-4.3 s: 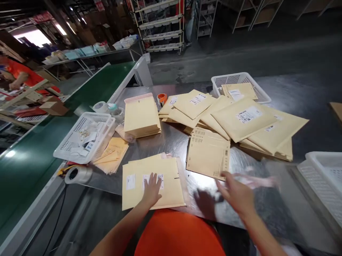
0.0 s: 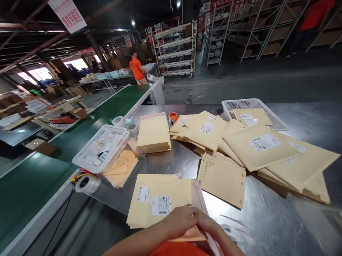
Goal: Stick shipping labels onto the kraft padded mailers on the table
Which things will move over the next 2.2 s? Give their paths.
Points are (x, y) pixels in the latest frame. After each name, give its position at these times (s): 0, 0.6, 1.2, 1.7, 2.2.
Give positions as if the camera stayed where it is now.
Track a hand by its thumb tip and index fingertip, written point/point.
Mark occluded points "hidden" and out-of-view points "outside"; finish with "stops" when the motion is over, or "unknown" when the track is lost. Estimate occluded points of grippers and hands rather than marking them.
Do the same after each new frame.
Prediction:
labeled kraft padded mailer: (171, 204) (169, 206) (167, 207) stops
pink adhesive backing strip: (199, 199) (195, 206) (232, 227) (213, 220) hidden
left hand: (193, 220)/(199, 214) (162, 217)/(167, 197) (163, 215)/(179, 206) (169, 216)/(179, 206) (171, 218)/(179, 208)
right hand: (184, 211)/(182, 211) (208, 228)/(208, 234) (204, 214)/(206, 221) (186, 217)/(185, 221) (187, 208)/(184, 207)

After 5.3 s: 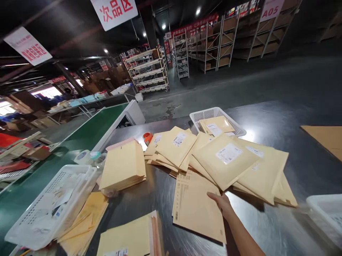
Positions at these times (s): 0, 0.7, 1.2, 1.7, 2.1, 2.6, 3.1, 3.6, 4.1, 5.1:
labeled kraft padded mailer: (128, 240) outside outside outside outside outside outside outside outside outside
printed brown paper envelope: (199, 208) (221, 253) outside (178, 247) outside hidden hidden hidden hidden hidden
pink adhesive backing strip: (156, 235) (156, 235) (156, 235) (156, 235) (156, 235) (156, 235) (175, 251) outside outside outside
right hand: (208, 191)/(211, 185) (239, 245)/(251, 243) outside outside/(198, 248) outside outside unknown

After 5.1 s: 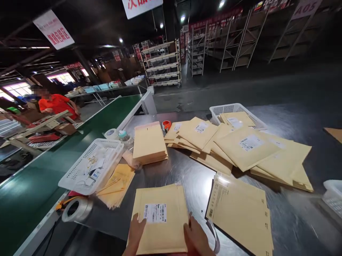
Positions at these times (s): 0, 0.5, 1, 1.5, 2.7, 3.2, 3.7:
labeled kraft padded mailer: (161, 218) (200, 180) (249, 153) stops
labeled kraft padded mailer: hidden (157, 217) (156, 217) (155, 218) (163, 220) stops
printed brown paper envelope: (239, 213) (239, 213) (239, 213) (225, 222) hidden hidden hidden
pink adhesive backing strip: hidden hidden (182, 216) (182, 216) (190, 210) (277, 207) (220, 230)
left hand: (144, 220)/(138, 214) (159, 200)/(164, 198) (165, 240)/(175, 223) (172, 234)/(177, 229) (162, 240)/(171, 213) (162, 240)/(171, 213) (162, 243)/(170, 213)
right hand: (187, 221)/(187, 224) (229, 189)/(222, 185) (255, 228)/(267, 239) (245, 234)/(249, 231) (201, 250)/(195, 247) (272, 213)/(275, 220) (196, 216)/(197, 224)

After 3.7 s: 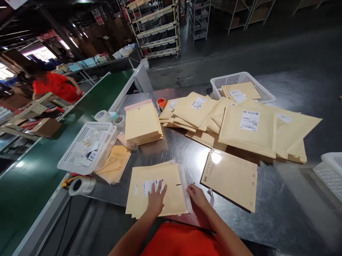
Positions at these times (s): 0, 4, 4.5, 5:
labeled kraft padded mailer: (159, 190) hidden (223, 102) (223, 102)
labeled kraft padded mailer: (131, 192) hidden hidden (164, 191)

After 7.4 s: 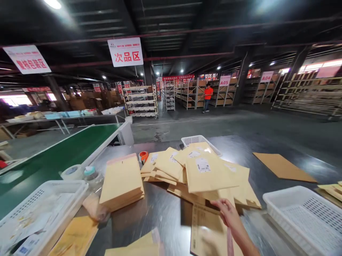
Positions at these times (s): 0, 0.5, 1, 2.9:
labeled kraft padded mailer: (209, 173) (217, 156) stops
labeled kraft padded mailer: (134, 250) (134, 250) outside outside
printed brown paper envelope: (209, 232) (209, 232) outside hidden
pink adhesive backing strip: hidden hidden outside (249, 250)
right hand: (217, 201)/(217, 207) (233, 253)/outside outside (256, 235)/(257, 241)

